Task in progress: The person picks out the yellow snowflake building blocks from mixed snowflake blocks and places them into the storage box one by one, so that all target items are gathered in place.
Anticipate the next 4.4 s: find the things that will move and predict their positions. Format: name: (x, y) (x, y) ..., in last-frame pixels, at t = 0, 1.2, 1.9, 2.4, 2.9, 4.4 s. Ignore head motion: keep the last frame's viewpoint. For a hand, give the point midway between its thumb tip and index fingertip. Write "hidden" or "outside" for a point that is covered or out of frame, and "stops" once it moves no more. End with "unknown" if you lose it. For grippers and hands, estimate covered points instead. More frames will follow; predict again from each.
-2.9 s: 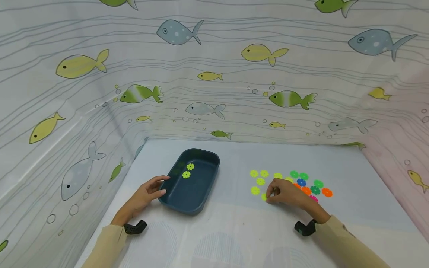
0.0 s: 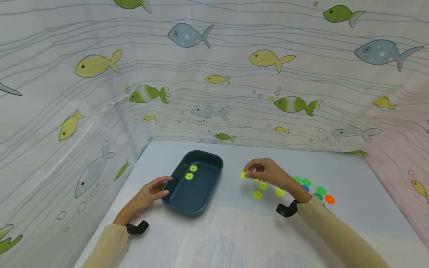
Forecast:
yellow snowflake block: (245, 175) (219, 167) (204, 172) (196, 171) (188, 176) (179, 182)
right hand: (241, 175) (216, 167) (199, 171) (191, 171) (182, 175) (173, 182)

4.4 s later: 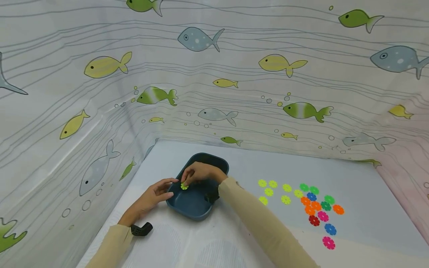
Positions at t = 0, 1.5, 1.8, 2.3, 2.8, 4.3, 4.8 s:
right hand: (179, 185) (181, 182) (182, 176) (197, 175) (219, 174) (277, 197) (283, 202)

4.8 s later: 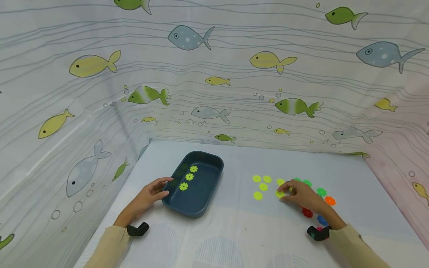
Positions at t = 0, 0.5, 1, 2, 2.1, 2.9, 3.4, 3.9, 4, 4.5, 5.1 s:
yellow snowflake block: (280, 194) (280, 195) (282, 196) (275, 185) (274, 183) (258, 180) (244, 178) (234, 174) (232, 174) (221, 175) (209, 176)
right hand: (277, 197) (278, 197) (280, 196) (274, 184) (272, 182) (257, 179) (243, 177) (232, 173) (229, 173) (218, 174) (207, 175)

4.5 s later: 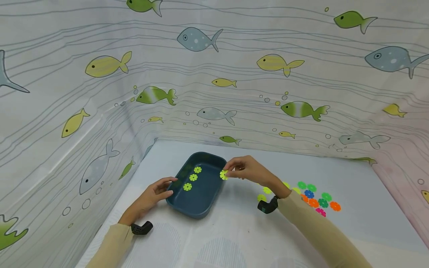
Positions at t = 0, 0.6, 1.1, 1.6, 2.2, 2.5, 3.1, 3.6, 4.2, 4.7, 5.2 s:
yellow snowflake block: (224, 175) (213, 175) (203, 177) (196, 180) (189, 185) (185, 190) (181, 191) (181, 194) stops
right hand: (222, 174) (210, 174) (199, 176) (192, 179) (184, 184) (179, 188) (174, 190) (174, 191) (175, 193) (175, 189) (181, 179)

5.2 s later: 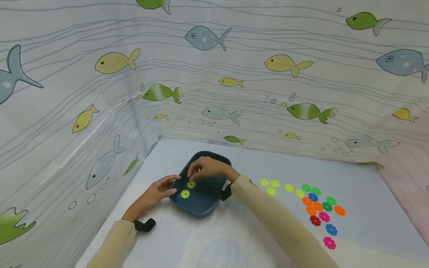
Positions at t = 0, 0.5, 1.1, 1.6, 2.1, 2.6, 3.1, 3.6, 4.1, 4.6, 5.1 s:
right hand: (185, 179) (202, 177) (226, 174) (247, 178) (265, 182) (281, 186) (294, 191) (296, 193) (297, 196) (298, 192) (298, 188)

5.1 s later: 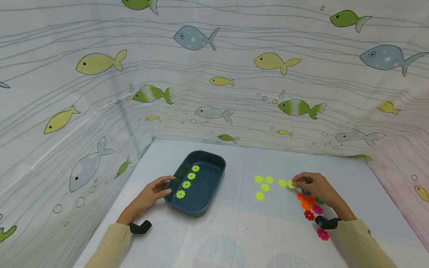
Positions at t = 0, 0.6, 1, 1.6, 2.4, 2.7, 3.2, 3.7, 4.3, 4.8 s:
yellow snowflake block: (292, 183) (290, 181) (284, 180) (279, 176) (269, 171) (263, 170) (254, 169) (245, 169) (233, 169) (222, 171)
right hand: (290, 184) (288, 180) (284, 179) (278, 176) (267, 171) (261, 169) (252, 169) (242, 169) (230, 169) (220, 171)

